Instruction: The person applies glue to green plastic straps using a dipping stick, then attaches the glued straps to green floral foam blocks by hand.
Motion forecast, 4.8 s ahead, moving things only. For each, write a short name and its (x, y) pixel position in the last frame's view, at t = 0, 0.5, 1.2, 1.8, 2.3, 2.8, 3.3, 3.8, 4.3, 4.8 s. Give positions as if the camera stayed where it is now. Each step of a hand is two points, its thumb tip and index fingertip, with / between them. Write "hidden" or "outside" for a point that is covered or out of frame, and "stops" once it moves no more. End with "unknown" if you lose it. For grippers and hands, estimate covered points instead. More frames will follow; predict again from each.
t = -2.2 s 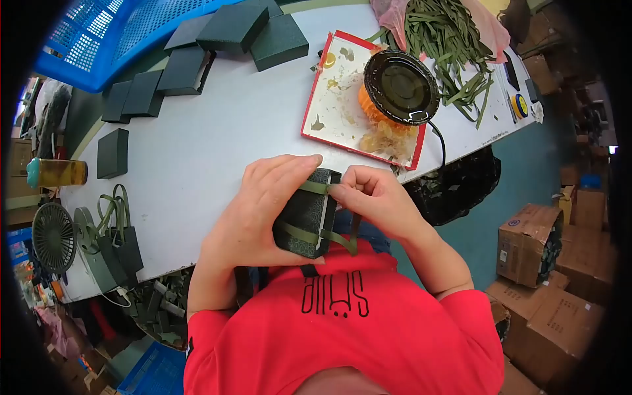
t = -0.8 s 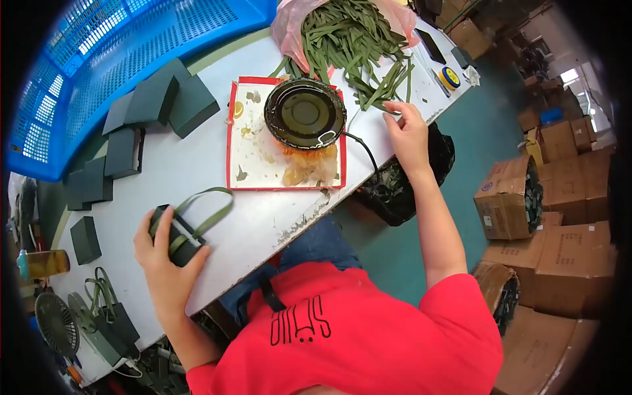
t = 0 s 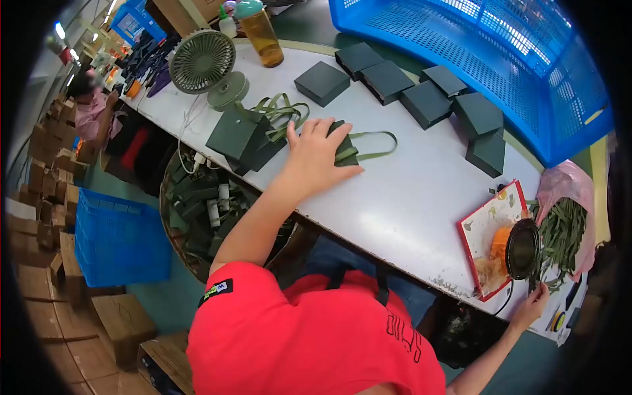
dark green box: (340, 145) (304, 150) (304, 150) (315, 145) (298, 132) stops
dark green box: (322, 83) (322, 83) (322, 83) (322, 83) (330, 77) (413, 176) (416, 219) stops
green strap: (392, 141) (374, 132) (374, 132) (367, 124) (344, 108) stops
green strap: (538, 286) (547, 304) hidden hidden hidden (484, 311) (515, 284) (518, 284) (516, 276) (514, 290)
left hand: (354, 172)/(346, 127) (246, 113)/(244, 108) (317, 146)/(317, 140) (335, 145)/(314, 117) (343, 80)/(331, 55) (411, 207)/(448, 153) (419, 246)/(456, 218) unknown
right hand: (538, 288)/(542, 283) (553, 303)/(556, 299) (563, 336)/(565, 334) (556, 344)/(560, 342) (532, 365)/(536, 358) (480, 317)/(478, 317) (515, 287)/(509, 286) (520, 287)/(512, 285) (518, 279)/(511, 286) (513, 292)/(509, 295)

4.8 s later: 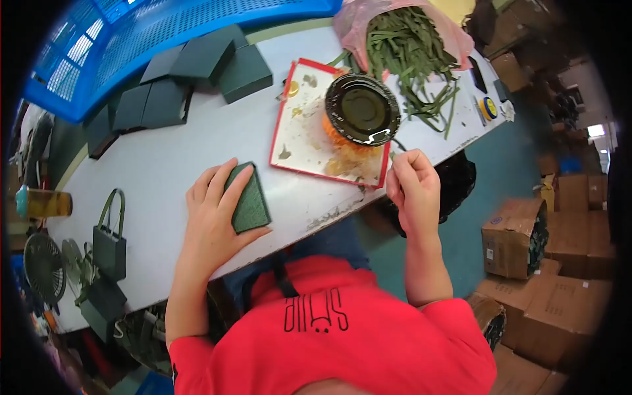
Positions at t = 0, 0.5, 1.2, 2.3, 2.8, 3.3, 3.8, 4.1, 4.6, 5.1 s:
dark green box: (246, 198) (257, 219) (267, 227) (255, 208) (248, 223) (249, 225) (292, 225) (293, 226) (281, 223) (286, 237)
green strap: (393, 156) (283, 237) (292, 240) (296, 223) (325, 220) (335, 218) (365, 203) (367, 200) (359, 229) (347, 267)
left hand: (258, 232)/(246, 171) (272, 256)/(256, 179) (275, 259)/(275, 195) (276, 242)/(249, 170) (271, 257)/(238, 184) (266, 259)/(239, 187) (299, 255)/(297, 193) (300, 259)/(298, 192) (292, 257)/(282, 186) (293, 268)/(294, 198)
right hand: (394, 159)/(393, 167) (287, 240)/(298, 245) (283, 243)/(298, 250) (311, 255)/(308, 263) (376, 195)/(360, 187) (402, 173)/(391, 172) (394, 141)/(385, 153) (390, 137)/(388, 153) (386, 167)/(382, 178) (317, 215)/(327, 226)

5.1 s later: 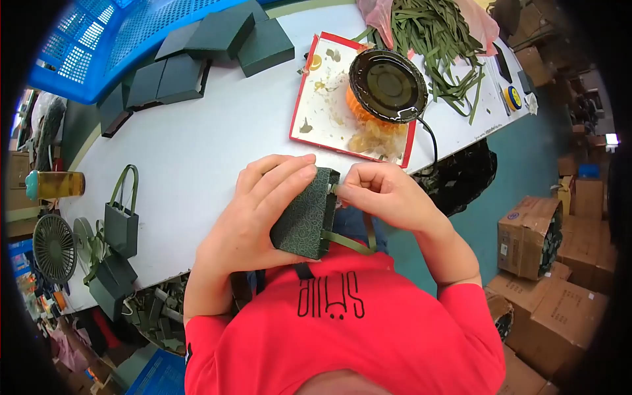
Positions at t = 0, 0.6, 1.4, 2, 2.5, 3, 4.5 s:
dark green box: (305, 213) (308, 220) (307, 216) (300, 209) (295, 202) (313, 212) (312, 211)
green strap: (367, 248) (368, 250) (340, 235) (345, 228) (352, 206) (352, 232) (352, 229)
left hand: (311, 247)/(315, 171) (310, 250)/(324, 187) (304, 243)/(321, 187) unknown
right hand: (339, 191)/(348, 203) (331, 199)/(342, 211) (324, 194)/(332, 203) (337, 190)/(340, 194) (399, 163)/(394, 161) (344, 192)/(345, 197) (353, 191)/(349, 194)

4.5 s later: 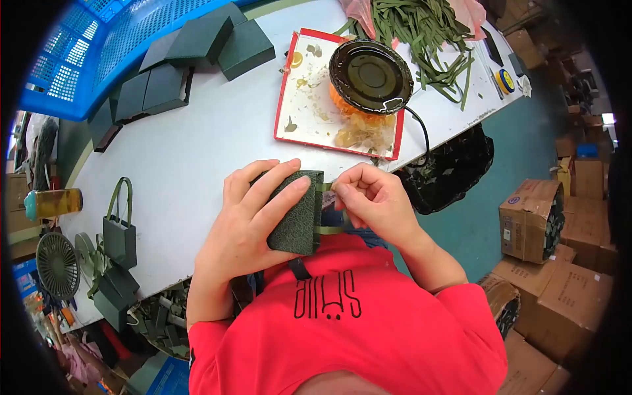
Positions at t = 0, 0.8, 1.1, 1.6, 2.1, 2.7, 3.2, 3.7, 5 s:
dark green box: (295, 212) (203, 193) (229, 186) stops
green strap: (339, 228) (207, 113) (170, 137) stops
left hand: (298, 240)/(305, 184) (197, 194)/(173, 164) (226, 192)/(218, 163) (387, 218)/(408, 205) (388, 215)/(400, 206) (384, 225)/(401, 219) (388, 222)/(402, 216) (388, 218)/(399, 212) (283, 192)/(286, 177)
right hand: (340, 188)/(337, 191) (479, 143)/(467, 149) (449, 161)/(456, 149) (394, 226)/(422, 178) (401, 211)/(419, 174) (392, 219)/(394, 187) (403, 217)/(399, 185) (397, 218)/(397, 187) (425, 107)/(422, 81)

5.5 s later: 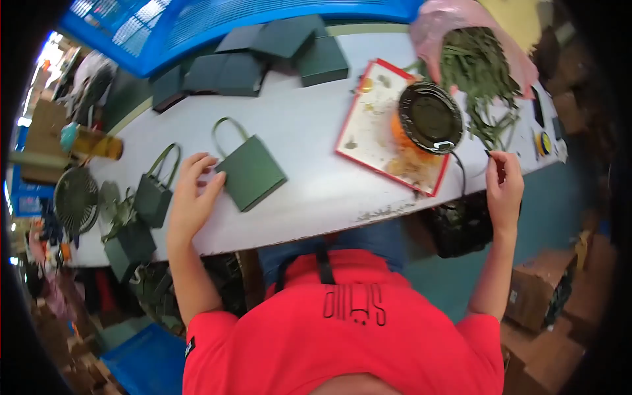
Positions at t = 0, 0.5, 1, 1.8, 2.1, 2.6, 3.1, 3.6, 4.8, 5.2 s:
dark green box: (251, 173) (259, 164) (293, 177) (293, 176) (310, 185) (320, 197) (327, 200) (319, 183) (350, 202) (357, 207)
green strap: (222, 120) (254, 153) (293, 192) (294, 192) (305, 203) (313, 214) (322, 218) (312, 202) (341, 220) (352, 226)
green strap: (488, 153) (454, 186) (447, 157) (450, 156) (382, 205) (335, 222) (342, 216) (351, 209) (413, 206) (413, 211)
left hand: (217, 175)/(213, 162) (270, 188)/(258, 193) (291, 211)/(305, 164) (294, 211)/(305, 159) (321, 222)/(319, 145) (325, 237)/(336, 153) (329, 229)/(350, 165) (331, 220)/(325, 138) (350, 242)/(360, 163) (351, 245)/(373, 168)
right hand: (489, 164)/(491, 158) (459, 190)/(455, 188) (453, 157)/(447, 164) (455, 158)/(456, 169) (382, 208)/(385, 212) (333, 223)/(347, 230) (337, 222)/(339, 231) (366, 236)/(363, 259) (460, 158)/(450, 165) (451, 150)/(448, 162)

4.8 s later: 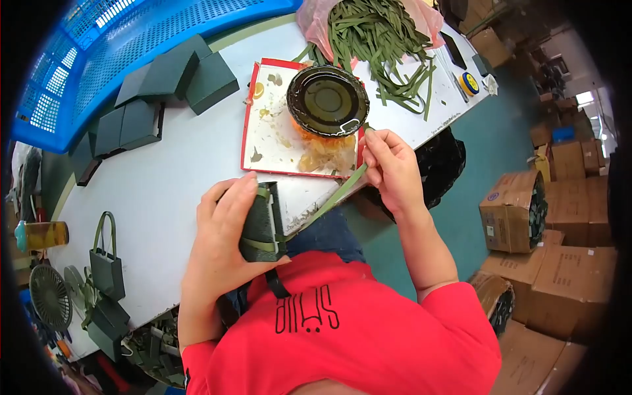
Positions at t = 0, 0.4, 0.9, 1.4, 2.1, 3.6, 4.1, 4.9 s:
dark green box: (261, 222) (271, 223) (255, 222) (257, 236) (248, 231) (117, 232) (99, 266) (99, 266)
dark green box: (84, 161) (84, 161) (84, 161) (84, 161) (84, 161) (84, 161) (84, 161) (71, 166)
green strap: (257, 244) (270, 246) (259, 244) (261, 254) (252, 250) (127, 225) hidden hidden
green strap: (336, 197) (338, 202) (340, 222) (320, 257) (313, 232) (139, 174) (122, 187) (122, 187)
left hand: (282, 257)/(256, 180) (286, 258)/(271, 181) (281, 256)/(255, 177) (285, 270)/(264, 187) (273, 265)/(254, 188) (143, 226)/(112, 210) (113, 190)/(88, 176) (91, 166)/(66, 156)
right hand: (371, 132)/(362, 143) (359, 126)/(360, 140) (357, 152)/(356, 163) (286, 211)/(297, 217) (302, 194)/(288, 195) (432, 116)/(436, 121) (436, 118)/(436, 110) (437, 131)/(435, 127)

